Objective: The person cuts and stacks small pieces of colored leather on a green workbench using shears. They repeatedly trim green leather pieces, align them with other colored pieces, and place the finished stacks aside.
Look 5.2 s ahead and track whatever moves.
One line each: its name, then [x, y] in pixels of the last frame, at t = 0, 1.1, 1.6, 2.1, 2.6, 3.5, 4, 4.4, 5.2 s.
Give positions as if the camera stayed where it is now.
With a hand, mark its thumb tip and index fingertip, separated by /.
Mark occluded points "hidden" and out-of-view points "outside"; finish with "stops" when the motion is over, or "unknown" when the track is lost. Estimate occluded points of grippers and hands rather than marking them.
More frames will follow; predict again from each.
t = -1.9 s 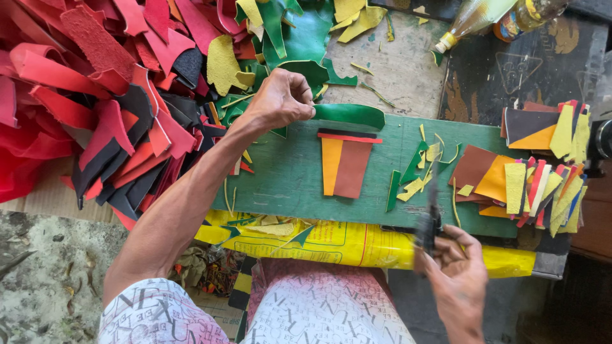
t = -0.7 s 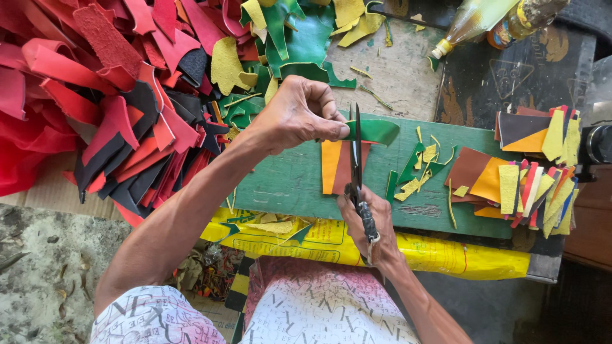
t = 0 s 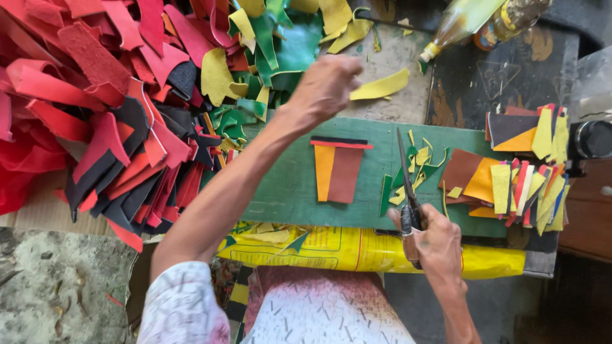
black metal shears: [411, 205] [403, 203] [405, 201] [405, 201] [405, 201] [408, 217] [384, 230] [378, 231] [377, 236]
green leather strip with yellow backing: [380, 86] [358, 48] [348, 146] [343, 148] [345, 140] [355, 156] [376, 189] stops
left hand: [352, 80]/[348, 80] [359, 71]/[334, 83] [348, 151]/[350, 125] [346, 150]/[354, 115] [344, 151]/[355, 109] [352, 168]/[364, 125] [371, 199]/[388, 156] stops
right hand: [392, 215]/[412, 228] [406, 215]/[416, 205] [349, 175]/[347, 181] [351, 183]/[340, 175] [353, 176]/[343, 184] [390, 271]/[391, 244] [363, 236]/[358, 220] [359, 237]/[358, 207] [361, 233]/[357, 212]

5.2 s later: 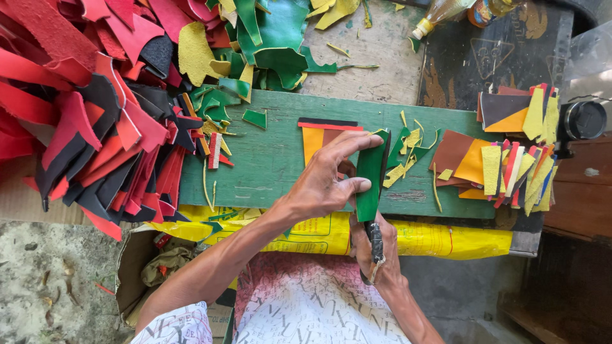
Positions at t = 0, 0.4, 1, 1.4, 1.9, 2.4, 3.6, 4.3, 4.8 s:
black metal shears: [372, 224] [371, 226] [370, 229] [369, 231] [367, 234] [371, 234] [404, 190] [406, 185] [406, 185]
green leather strip with yellow backing: [369, 176] [369, 177] [369, 181] [369, 184] [369, 187] [370, 189] [337, 112] [337, 113] [333, 119]
left hand: [363, 186]/[380, 141] [363, 187]/[379, 143] [364, 191]/[381, 148] [363, 192]/[381, 152] [361, 197]/[380, 158] [365, 199]/[383, 160] [338, 103]/[346, 92] [337, 109]/[347, 96] [334, 113]/[346, 105]
right hand: [356, 221]/[352, 200] [351, 219]/[351, 195] [352, 218]/[352, 205] [355, 222]/[353, 219] [349, 226]/[345, 229] [353, 221]/[351, 230] [393, 211]/[423, 195] [331, 169]/[337, 136] [326, 167]/[330, 135]

